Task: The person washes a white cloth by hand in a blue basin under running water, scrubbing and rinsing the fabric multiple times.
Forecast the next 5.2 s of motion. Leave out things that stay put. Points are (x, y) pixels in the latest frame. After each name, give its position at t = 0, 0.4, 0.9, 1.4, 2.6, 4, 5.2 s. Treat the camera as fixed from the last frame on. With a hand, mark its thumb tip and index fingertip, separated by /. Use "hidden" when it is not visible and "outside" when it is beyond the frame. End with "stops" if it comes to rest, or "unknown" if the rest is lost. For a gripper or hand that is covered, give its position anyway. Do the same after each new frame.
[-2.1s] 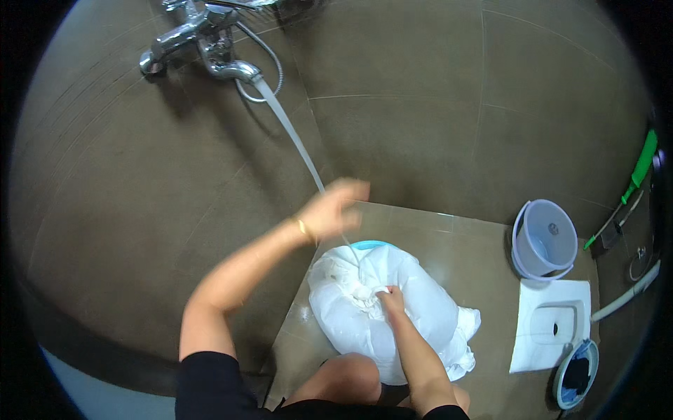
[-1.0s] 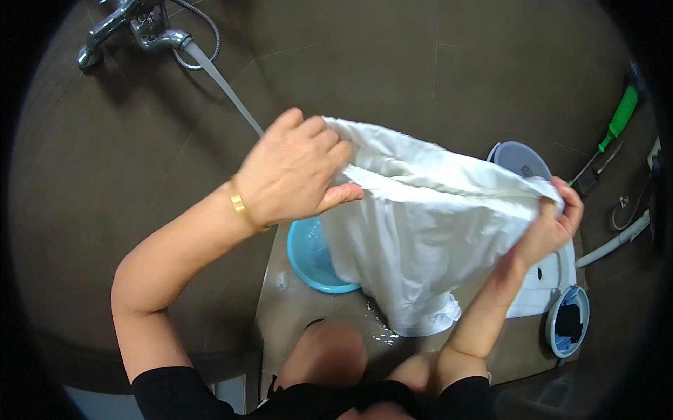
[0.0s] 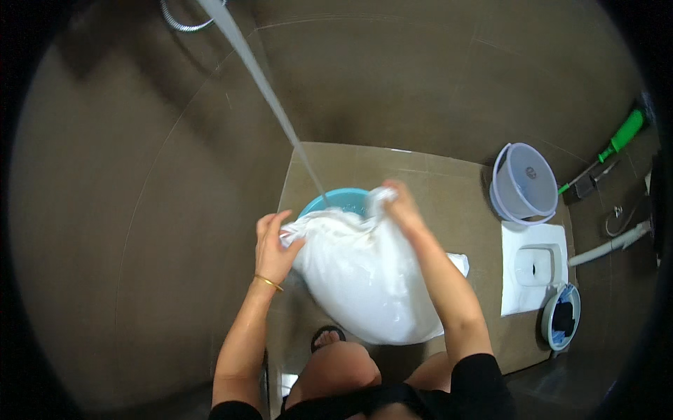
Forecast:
white cloth: (366, 273) (362, 281) (376, 289) (374, 285) (379, 278) (366, 267) (370, 284)
left hand: (300, 242)/(289, 218) (343, 260)/(339, 231) (354, 269)/(346, 245) (321, 237)/(324, 235) (324, 252)/(306, 227) (414, 247)/(409, 241) (345, 228)/(335, 220)
right hand: (381, 197)/(386, 185) (347, 252)/(339, 222) (346, 259)/(349, 235) (371, 238)/(373, 237) (336, 229)/(335, 203) (389, 209)/(374, 203) (368, 220)/(354, 226)

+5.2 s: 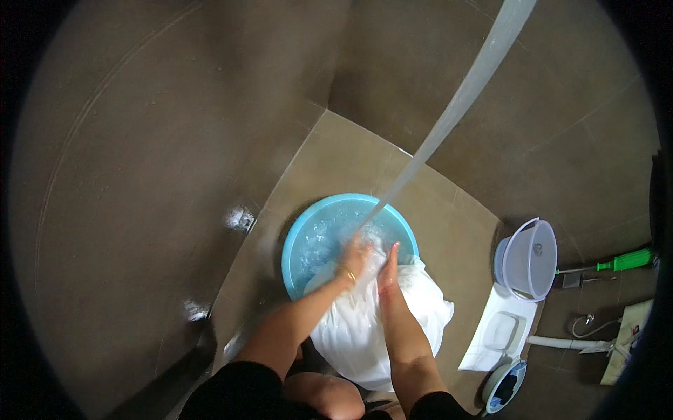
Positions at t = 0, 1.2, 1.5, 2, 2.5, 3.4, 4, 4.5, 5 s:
white cloth: (368, 313) (370, 321) (372, 316) (397, 314) (384, 318) (370, 308) (386, 306) (373, 311) (375, 311)
left hand: (371, 246)/(362, 231) (354, 275)/(349, 247) (354, 275)/(341, 250) (440, 357)/(451, 347) (403, 250)/(393, 241) (352, 249)/(334, 232) (376, 236)/(372, 209) (340, 278)/(338, 254) (339, 271)/(333, 250)
right hand: (396, 246)/(375, 242) (354, 262)/(364, 247) (372, 257)/(384, 244) (455, 258)/(429, 232) (408, 266)/(391, 260) (373, 243)/(372, 237) (427, 241)/(429, 237) (341, 278)/(359, 252) (355, 270)/(372, 245)

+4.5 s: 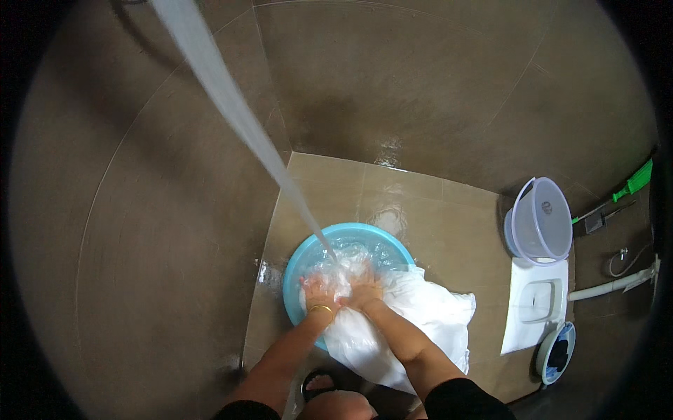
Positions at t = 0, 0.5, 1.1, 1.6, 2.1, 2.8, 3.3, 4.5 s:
white cloth: (384, 320) (385, 320) (466, 309) (590, 298) (631, 301) (406, 279) (334, 278) hidden
left hand: (342, 300)/(332, 278) (337, 294)/(326, 276) (409, 323)/(398, 260) (506, 305)/(510, 286) unknown
right hand: (341, 300)/(350, 270) (347, 290)/(360, 259) (493, 271)/(493, 244) (630, 325)/(638, 301) unknown

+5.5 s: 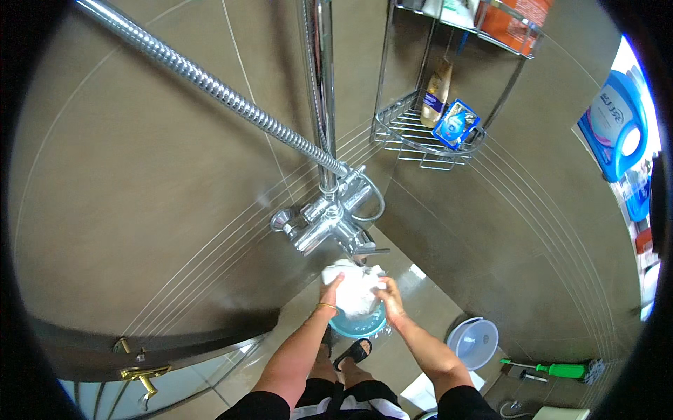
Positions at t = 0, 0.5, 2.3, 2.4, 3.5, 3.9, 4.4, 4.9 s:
white cloth: (355, 288) (360, 282) (351, 278) (351, 278) (345, 281) (336, 283) (346, 283) (339, 285)
left hand: (343, 276)/(342, 273) (342, 287)/(335, 270) (299, 282)/(304, 270) (302, 283)/(305, 271) (392, 277)/(384, 280) (389, 275)/(382, 272) (381, 262)/(375, 264) (383, 264)/(379, 267)
right hand: (375, 292)/(378, 281) (387, 265)/(386, 252) (410, 253)/(406, 252) (409, 250)/(405, 247) (380, 264)/(368, 260) (376, 266)/(361, 262) (384, 256)/(369, 257) (378, 256)/(367, 259)

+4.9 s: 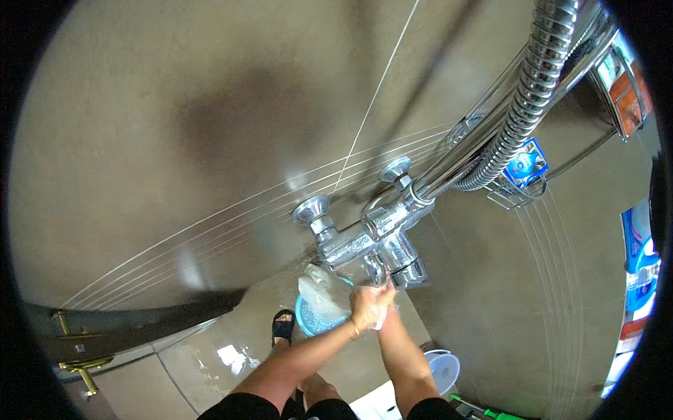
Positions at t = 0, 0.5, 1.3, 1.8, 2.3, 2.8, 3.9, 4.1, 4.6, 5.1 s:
white cloth: (331, 294) (327, 287) (350, 288) (346, 287) (352, 289) (357, 291) (330, 288) (339, 291) (364, 296) (364, 304)
left hand: (391, 284)/(383, 285) (366, 261)/(359, 261) (350, 253)/(358, 254) (343, 249)/(355, 249) (339, 249)/(340, 244) (350, 275)/(350, 266) (394, 293)/(384, 286) (392, 284)/(384, 273) (378, 301)/(377, 282) (367, 299)/(370, 271)
right hand: (384, 272)/(371, 271) (373, 280)/(360, 278) (375, 295)/(369, 277) (344, 320)/(362, 285) (398, 280)/(396, 272) (422, 281)/(402, 271) (386, 263)/(366, 260) (392, 273)/(377, 268) (401, 271)/(382, 268) (387, 275)/(379, 268)

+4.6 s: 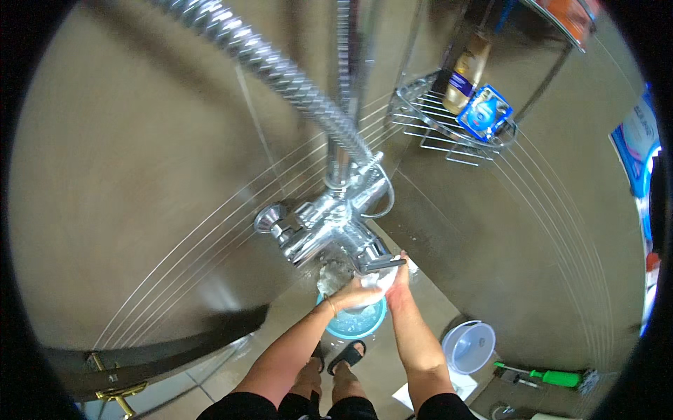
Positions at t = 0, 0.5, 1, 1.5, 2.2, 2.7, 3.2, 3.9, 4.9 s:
white cloth: (363, 283) (363, 291) (378, 304) (349, 280) (340, 292) (354, 270) (352, 273) (347, 288) (366, 288)
left hand: (375, 286)/(372, 267) (367, 285)/(363, 258) (362, 316)/(367, 307) (303, 306)/(299, 292) (345, 278)/(342, 265) (376, 309)/(371, 289) (316, 273)/(319, 274) (338, 257)/(331, 250) (346, 303)/(343, 287)
right hand: (394, 251)/(375, 253) (376, 259)/(369, 254) (385, 285)/(356, 283) (320, 266)/(314, 271) (363, 296)/(350, 294) (348, 258)/(334, 259) (324, 296)/(327, 294) (348, 319)/(342, 312) (386, 284)/(365, 284)

